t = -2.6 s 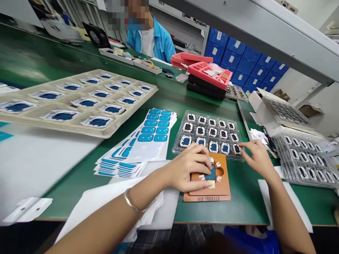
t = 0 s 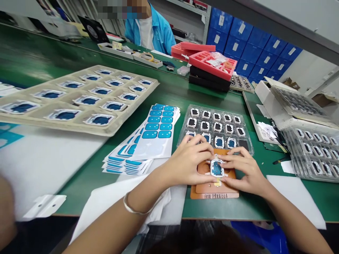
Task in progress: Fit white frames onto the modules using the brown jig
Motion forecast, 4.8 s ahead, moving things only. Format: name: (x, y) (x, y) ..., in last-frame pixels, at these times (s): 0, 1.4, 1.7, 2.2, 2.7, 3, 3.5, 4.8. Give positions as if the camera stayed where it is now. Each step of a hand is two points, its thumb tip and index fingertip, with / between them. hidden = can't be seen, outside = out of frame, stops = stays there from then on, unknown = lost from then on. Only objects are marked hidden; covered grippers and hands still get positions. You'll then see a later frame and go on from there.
white plastic frame: (217, 168) (244, 151) (245, 142) hidden hidden hidden (244, 144) (244, 144)
blue adhesive film piece: (217, 169) (243, 151) (245, 142) hidden hidden hidden hidden (247, 145)
blue adhesive film piece: (165, 134) (165, 134) (165, 134) (165, 134) (164, 133) (161, 134) hidden (218, 170)
left hand: (219, 182)/(214, 163) (219, 179)/(232, 158) (220, 180)/(223, 175) (222, 186)/(220, 177) (221, 184)/(219, 176) (222, 184)/(219, 176) (218, 173)/(215, 175) (217, 187)/(221, 176)
right hand: (221, 177)/(221, 168) (249, 157)/(242, 146) (247, 146)/(245, 138) (214, 138)/(209, 138) (169, 142)/(162, 132) (161, 144)/(163, 131) (235, 148)/(236, 149) (241, 133)/(240, 132)

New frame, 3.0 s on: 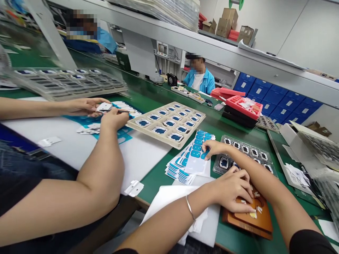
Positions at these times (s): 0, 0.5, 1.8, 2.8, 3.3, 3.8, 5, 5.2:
white plastic frame: (268, 168) (268, 168) (271, 168) (261, 190) (257, 195) (252, 196) (255, 194) (256, 192)
blue adhesive film piece: (204, 155) hidden (253, 198) (254, 199) (255, 196) (253, 195) (255, 194) (256, 192)
left hand: (255, 214)/(252, 206) (256, 199)/(251, 201) (253, 215)/(255, 206) (251, 214)/(255, 205) (254, 206)/(248, 194) (253, 213)/(250, 189) (257, 208)/(252, 188) (258, 199)/(250, 184)
right hand: (202, 163)/(205, 152) (270, 180)/(271, 182) (270, 170)/(267, 168) (267, 201)/(265, 194) (263, 206)/(258, 196) (258, 207)/(255, 197) (257, 205)/(257, 192) (258, 200)/(260, 192)

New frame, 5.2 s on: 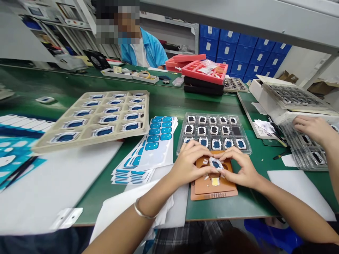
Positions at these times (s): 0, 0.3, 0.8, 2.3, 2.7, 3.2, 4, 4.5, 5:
white plastic frame: (216, 164) (221, 153) (223, 149) (239, 131) stops
blue adhesive film piece: (216, 164) (221, 153) (223, 149) (239, 131) (236, 132) hidden hidden (237, 133) (237, 133)
blue adhesive film piece: hidden hidden hidden hidden hidden hidden (169, 129) (216, 168) (216, 170)
left hand: (218, 170)/(213, 157) (214, 161)/(213, 155) (216, 166)/(217, 147) (214, 169)/(218, 170) (216, 171)/(217, 170) (217, 171)/(218, 170) (216, 173)/(218, 170) (206, 161)/(203, 167) (212, 174)/(213, 176)
right hand: (220, 169)/(220, 162) (229, 148)/(230, 148) (229, 145)/(228, 143) (241, 134)/(238, 135) (240, 135)/(238, 135) (176, 139)/(173, 137) (168, 136)/(174, 127) (223, 160)/(218, 166) (225, 152)/(219, 154)

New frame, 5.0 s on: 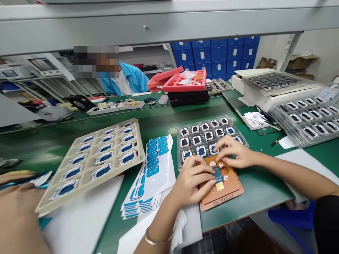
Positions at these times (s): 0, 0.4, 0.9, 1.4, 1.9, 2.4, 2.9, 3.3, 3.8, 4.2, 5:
white plastic frame: (224, 121) (225, 122) (223, 142) (222, 163) (219, 168) (215, 173) (216, 173) (217, 174) (223, 166) (232, 128) (223, 121)
blue adhesive film piece: (218, 174) (216, 176) (216, 176) (216, 176) (215, 176) (215, 174) (216, 173) (217, 174) (223, 166) (232, 128) (223, 121)
left hand: (214, 179)/(215, 181) (216, 184)/(219, 180) (217, 186)/(219, 180) (217, 185)/(219, 180) (216, 182)/(208, 180) (219, 183)/(212, 166) (221, 185)/(213, 165) (211, 170)/(210, 166) (213, 176)/(215, 165) (218, 182)/(219, 179) (221, 186)/(221, 181)
right hand: (222, 153)/(217, 157) (222, 125)/(222, 124) (223, 138)/(221, 135) (228, 167)/(223, 161) (225, 174)/(219, 167) (222, 180)/(215, 173) (222, 179)/(216, 172) (222, 183)/(224, 170) (231, 169)/(224, 161) (231, 132)/(232, 127) (174, 147)/(174, 147)

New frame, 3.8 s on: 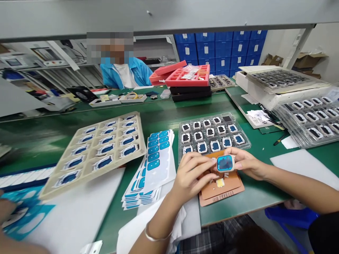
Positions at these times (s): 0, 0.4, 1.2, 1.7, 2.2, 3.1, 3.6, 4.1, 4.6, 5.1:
white plastic frame: (225, 164) (235, 126) (226, 118) stops
white plastic frame: (221, 130) (221, 130) (221, 130) (221, 130) (221, 130) (221, 130) (221, 132) (222, 133) (220, 158) (221, 160)
blue adhesive film piece: (225, 164) (235, 126) (226, 118) stops
blue adhesive film piece: (164, 145) (164, 145) (164, 145) (165, 145) (182, 143) (218, 176) (218, 175) (217, 173) stops
left hand: (215, 173)/(217, 161) (218, 179)/(220, 176) (221, 183)/(222, 178) (221, 186)/(221, 180) (215, 178)/(217, 179) (213, 181)/(218, 180) (216, 185)/(220, 180) (216, 183)/(219, 179) (215, 182)/(220, 176) (217, 181)/(214, 170)
right hand: (233, 167)/(226, 158) (233, 130)/(235, 125) (175, 142)/(175, 142) (159, 147)/(164, 145) (181, 145)/(182, 142) (226, 154)/(219, 164) (221, 131)/(215, 128) (223, 138)/(221, 132) (224, 169)/(226, 160) (224, 168)/(222, 161)

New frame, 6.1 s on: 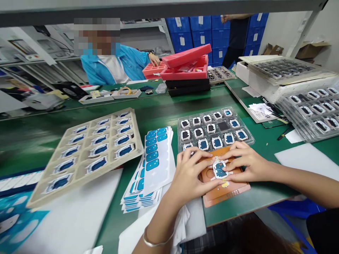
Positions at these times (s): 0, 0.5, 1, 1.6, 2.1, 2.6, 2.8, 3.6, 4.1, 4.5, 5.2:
white plastic frame: (220, 169) (229, 136) (223, 125) stops
white plastic frame: (217, 115) (217, 115) (217, 115) (217, 115) (217, 115) (217, 115) (217, 115) (217, 115) (218, 117) (226, 162) (226, 165)
blue adhesive film piece: (220, 169) (229, 136) (223, 125) stops
blue adhesive film piece: (152, 164) (152, 164) (152, 164) (151, 166) (148, 167) (219, 155) (223, 170) (222, 173) stops
left hand: (224, 182)/(218, 163) (221, 175)/(219, 167) (224, 182)/(224, 175) (229, 185)/(224, 180) (226, 184)/(225, 178) (221, 180)/(217, 181) (212, 176)/(212, 179) (224, 187)/(225, 177) (226, 190)/(227, 176) (225, 191)/(226, 176) (218, 182)/(217, 170)
right hand: (225, 179)/(225, 174) (230, 140)/(231, 138) (218, 125)/(219, 126) (156, 173)/(154, 164) (154, 175)/(152, 164) (219, 151)/(219, 153) (229, 163)/(226, 171) (230, 124)/(224, 124) (214, 119)/(215, 118) (232, 165)/(228, 159) (232, 176)/(228, 163)

